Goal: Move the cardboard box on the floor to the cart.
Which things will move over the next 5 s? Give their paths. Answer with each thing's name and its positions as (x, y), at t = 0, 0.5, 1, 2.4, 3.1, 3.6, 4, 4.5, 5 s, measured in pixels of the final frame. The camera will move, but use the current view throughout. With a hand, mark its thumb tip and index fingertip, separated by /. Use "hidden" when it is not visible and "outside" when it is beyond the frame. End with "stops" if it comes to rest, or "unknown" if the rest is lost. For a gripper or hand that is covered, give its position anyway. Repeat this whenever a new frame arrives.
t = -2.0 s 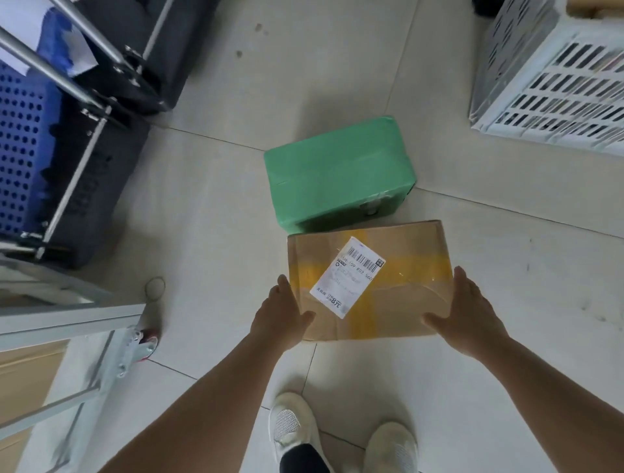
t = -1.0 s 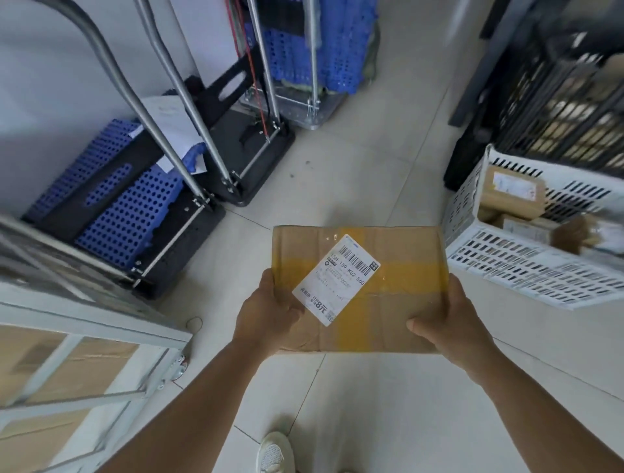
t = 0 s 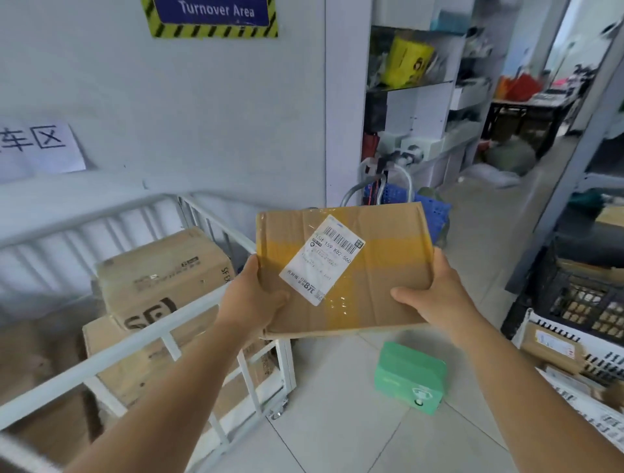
cardboard box with yellow tape: (345, 270) (241, 239) outside outside outside outside outside hidden hidden
left hand: (285, 289)/(270, 266) (156, 285)/(128, 254) outside outside outside outside outside (144, 416)/(166, 356) (316, 390)/(325, 345)
right hand: (387, 291)/(419, 251) (298, 256)/(327, 209) (63, 280)/(123, 198) outside outside outside outside (182, 431)/(231, 383) (360, 415)/(403, 386)

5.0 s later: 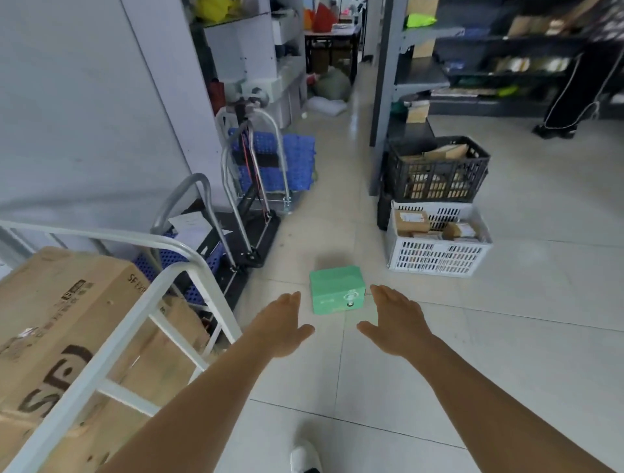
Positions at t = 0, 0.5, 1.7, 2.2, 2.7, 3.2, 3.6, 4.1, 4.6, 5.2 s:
green printed box: (337, 290) (337, 290) (337, 290) (339, 286) (341, 264) (331, 195) (308, 144) (223, 102) outside outside
left hand: (313, 322)/(298, 286) (318, 253)/(309, 235) (323, 276)/(311, 268) (323, 290)/(312, 284) (322, 268)/(314, 260) (311, 200)/(297, 186) (291, 154)/(268, 135) (198, 121)/(141, 85) outside unknown
right hand: (356, 317)/(372, 280) (362, 250)/(375, 231) (358, 272)/(365, 260) (353, 287)/(362, 277) (354, 266)/(363, 256) (348, 193)/(363, 179) (336, 144)/(348, 121) (264, 97)/(272, 64) (9, 121)/(23, 55) outside

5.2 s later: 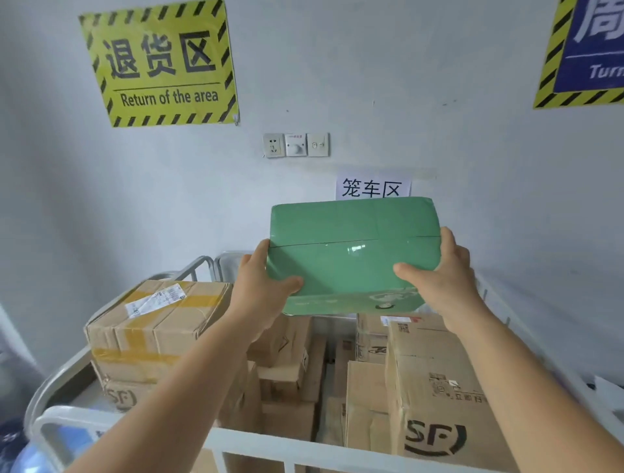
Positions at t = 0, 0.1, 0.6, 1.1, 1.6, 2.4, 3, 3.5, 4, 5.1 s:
green printed box: (354, 256) (346, 252) (331, 262) (365, 270) (400, 296) (412, 329) (413, 325) (417, 324) (416, 325) (439, 316)
left hand: (298, 273)/(271, 235) (297, 268)/(274, 234) (299, 271)/(278, 249) (336, 271)/(322, 257) (382, 288)/(365, 281) (383, 305)/(373, 297) (382, 312)/(374, 296) (394, 310)/(378, 299) (423, 314)/(397, 319) (436, 307)/(429, 315)
right hand: (394, 265)/(433, 228) (383, 258)/(420, 224) (359, 257)/(386, 231) (388, 264)/(401, 251) (425, 287)/(433, 275) (430, 296)/(442, 294) (437, 312)/(459, 300) (440, 319)/(455, 300) (430, 310)/(445, 295) (445, 304)/(467, 306)

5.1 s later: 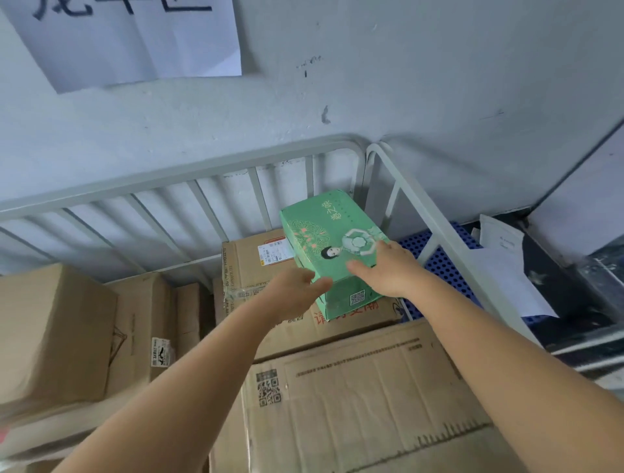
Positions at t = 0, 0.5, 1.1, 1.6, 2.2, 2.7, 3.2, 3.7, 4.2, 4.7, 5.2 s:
SF Express cardboard box: (371, 410) (384, 463) outside outside (202, 327) (234, 269) (250, 268) (251, 266) (242, 279) stops
left hand: (330, 278)/(320, 282) (295, 420)/(285, 360) outside/(203, 405) outside/(97, 461) (121, 364)/(100, 340) (183, 291)/(159, 278) (228, 285)/(188, 258) (231, 287)/(196, 269) (91, 360)/(47, 316) outside unknown
right hand: (345, 261)/(378, 239) (415, 430)/(467, 346) outside/(514, 472) outside/(317, 462) (233, 336)/(270, 272) (267, 263)/(293, 229) (278, 267)/(307, 233) (272, 266)/(302, 230) (141, 338)/(170, 273) outside outside

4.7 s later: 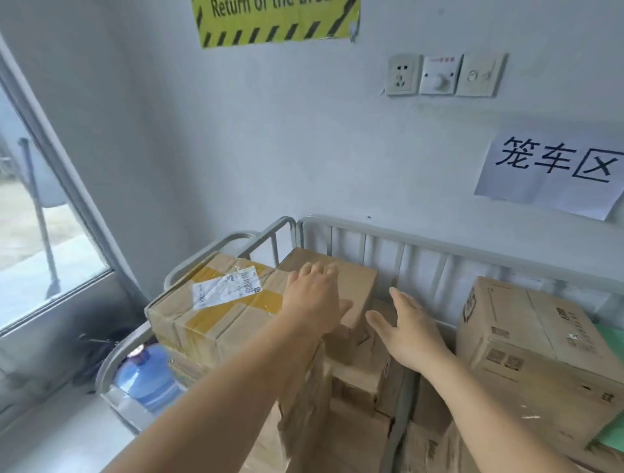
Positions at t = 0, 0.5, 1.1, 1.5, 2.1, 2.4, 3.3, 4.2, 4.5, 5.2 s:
cardboard box with yellow tape: (224, 312) (229, 322) (240, 308) (266, 287) (329, 255) (376, 291) (413, 399) (367, 442) (363, 438) (351, 439)
left hand: (351, 293)/(334, 258) (241, 319)/(189, 299) (248, 310)/(207, 287) (264, 279)/(255, 263) (318, 261)/(322, 244) (360, 292)/(372, 272) (380, 378)/(378, 353) (345, 450)/(335, 409) (337, 444)/(338, 413) (339, 464)/(342, 427)
right hand: (366, 307)/(390, 281) (284, 292)/(311, 264) (289, 294)/(314, 281) (312, 282)/(323, 280) (366, 266)/(379, 265) (417, 310)/(442, 310) (450, 414)/(483, 411) outside outside outside/(385, 449)

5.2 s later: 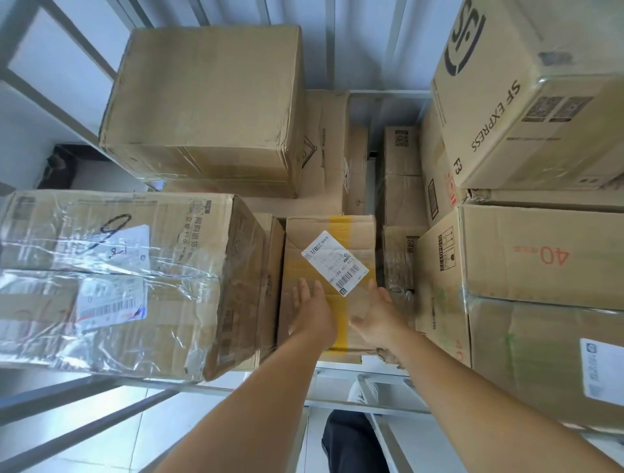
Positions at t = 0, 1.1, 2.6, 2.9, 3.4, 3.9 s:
cardboard box with yellow tape: (329, 283) (280, 310) hidden hidden hidden hidden
clear-taped cardboard box marked 9: (122, 283) (88, 290) (342, 290) (353, 291) (339, 275) (299, 273)
left hand: (323, 317)/(314, 276) (84, 276)/(47, 222) (359, 248)/(382, 165) (370, 247)/(406, 171) (338, 289)/(360, 223) (296, 363)/(317, 280)
right hand: (353, 315)/(369, 276) (198, 271)/(246, 233) (378, 337)/(460, 364) (375, 341)/(433, 364) (394, 306)/(461, 289) (353, 309)/(379, 279)

